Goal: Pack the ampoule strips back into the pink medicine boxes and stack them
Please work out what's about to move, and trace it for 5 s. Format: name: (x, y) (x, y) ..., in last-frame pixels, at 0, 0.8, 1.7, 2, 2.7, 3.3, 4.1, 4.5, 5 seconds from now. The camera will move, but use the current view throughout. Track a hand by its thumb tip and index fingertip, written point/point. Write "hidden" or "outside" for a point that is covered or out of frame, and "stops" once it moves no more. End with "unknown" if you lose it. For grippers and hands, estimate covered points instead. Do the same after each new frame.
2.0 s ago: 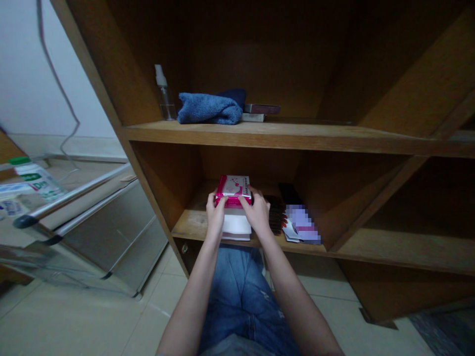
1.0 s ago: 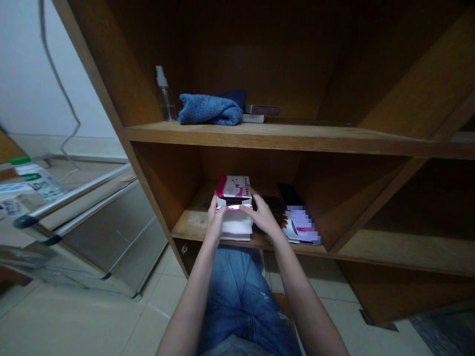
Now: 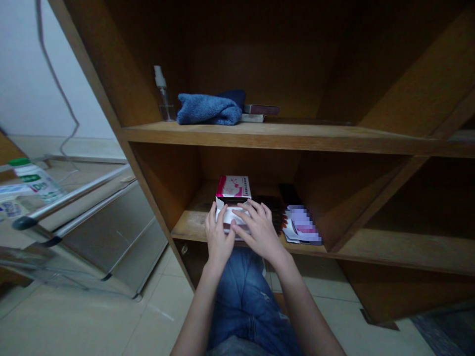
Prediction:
bunch of brown ampoule strips: hidden (229, 201) (230, 203) (231, 204) (230, 207) (232, 213) (258, 204) (275, 193) (269, 198)
left hand: (232, 222)/(227, 206) (233, 224)/(209, 207) (234, 223)/(209, 208) (234, 222)/(210, 208) (235, 224)/(209, 208) (235, 224)/(208, 207) (233, 223)/(211, 209) stops
right hand: (234, 226)/(232, 213) (243, 203)/(241, 200) (244, 206)/(241, 206) (245, 211)/(242, 207) (242, 218)/(236, 207) (245, 226)/(234, 215) (270, 218)/(270, 204) (283, 203)/(277, 194) (278, 209)/(271, 200)

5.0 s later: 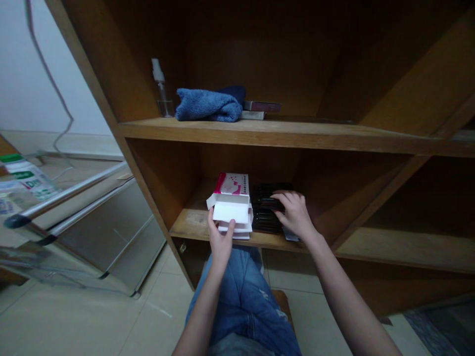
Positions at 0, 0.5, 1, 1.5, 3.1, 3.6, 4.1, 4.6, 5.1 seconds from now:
folded white paper leaflet: hidden hidden hidden hidden (243, 217) (296, 219) (288, 226) stops
right hand: (277, 208)/(271, 199) (275, 212)/(270, 204) (273, 213)/(269, 202) (223, 217)/(216, 207) (268, 211)/(263, 207) (301, 234)/(302, 230) (285, 242)/(287, 230) (286, 241)/(287, 231) (282, 242)/(284, 230)

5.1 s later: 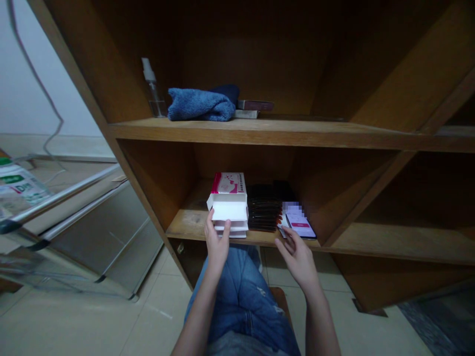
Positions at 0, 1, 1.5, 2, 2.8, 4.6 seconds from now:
pink and white medicine box: (235, 225) (227, 217) (225, 211) stops
bunch of brown ampoule strips: (264, 199) (264, 199) (264, 199) (264, 199) (267, 199) (212, 248)
left hand: (227, 221)/(214, 210) (220, 221)/(208, 209) (216, 221)/(204, 211) (260, 225)/(247, 209) (265, 219)/(253, 201) (205, 224)/(208, 228)
right hand: (277, 240)/(280, 228) (225, 256)/(237, 226) (249, 235)/(248, 224) (278, 202)/(279, 198) (279, 199)/(277, 195) (230, 255)/(222, 228)

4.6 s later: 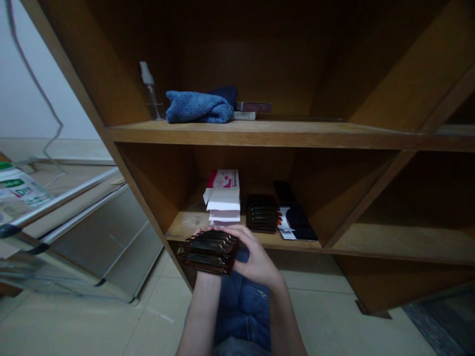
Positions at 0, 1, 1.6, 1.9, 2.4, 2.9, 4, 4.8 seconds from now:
bunch of brown ampoule strips: (211, 251) (224, 234) (246, 226) (243, 229) (222, 256) (219, 254) (237, 233) (223, 230)
right hand: (229, 258)/(221, 231) (229, 247)/(231, 222) (259, 221)/(256, 214) (251, 228)/(254, 212) (229, 268)/(224, 232) (227, 264)/(224, 229) (258, 224)/(251, 210) (286, 230)/(287, 229)

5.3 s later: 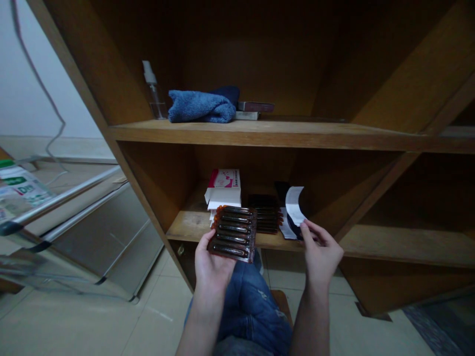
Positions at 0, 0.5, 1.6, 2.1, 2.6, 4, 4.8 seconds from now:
bunch of brown ampoule strips: (233, 233) (244, 241) (240, 238) (240, 238) (238, 237) (227, 217) (227, 207)
folded white paper leaflet: (295, 205) (252, 204) (254, 211) (255, 211) (250, 221) (228, 204) (227, 196)
left hand: (218, 231)/(222, 225) (228, 234)/(233, 229) (224, 231)/(227, 222) (223, 231)/(226, 219) (224, 230)/(225, 217) (214, 210)/(207, 203) (221, 214)/(211, 199)
right hand: (302, 224)/(302, 221) (266, 224)/(267, 216) (273, 217)/(259, 216) (277, 217)/(260, 211) (252, 224)/(264, 207) (229, 204)/(229, 196) (229, 196)/(228, 198)

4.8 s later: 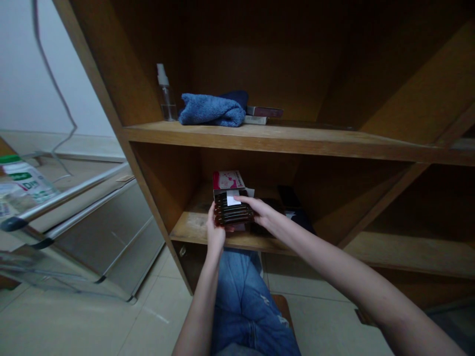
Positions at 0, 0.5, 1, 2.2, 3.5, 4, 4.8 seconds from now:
bunch of brown ampoule strips: (232, 210) (232, 203) (236, 205) (234, 193) (234, 193) (232, 194) hidden
left hand: (226, 217)/(216, 201) (227, 217)/(216, 201) (227, 216)/(215, 203) (232, 212)/(222, 200) (229, 202)/(220, 194) (230, 197)/(220, 193) (229, 186)/(223, 186)
right hand: (234, 199)/(234, 200) (235, 194)/(233, 195) (245, 199)/(247, 193) (256, 190)/(246, 183) (246, 195)/(246, 191) (247, 192)/(245, 192) (244, 188)/(244, 191)

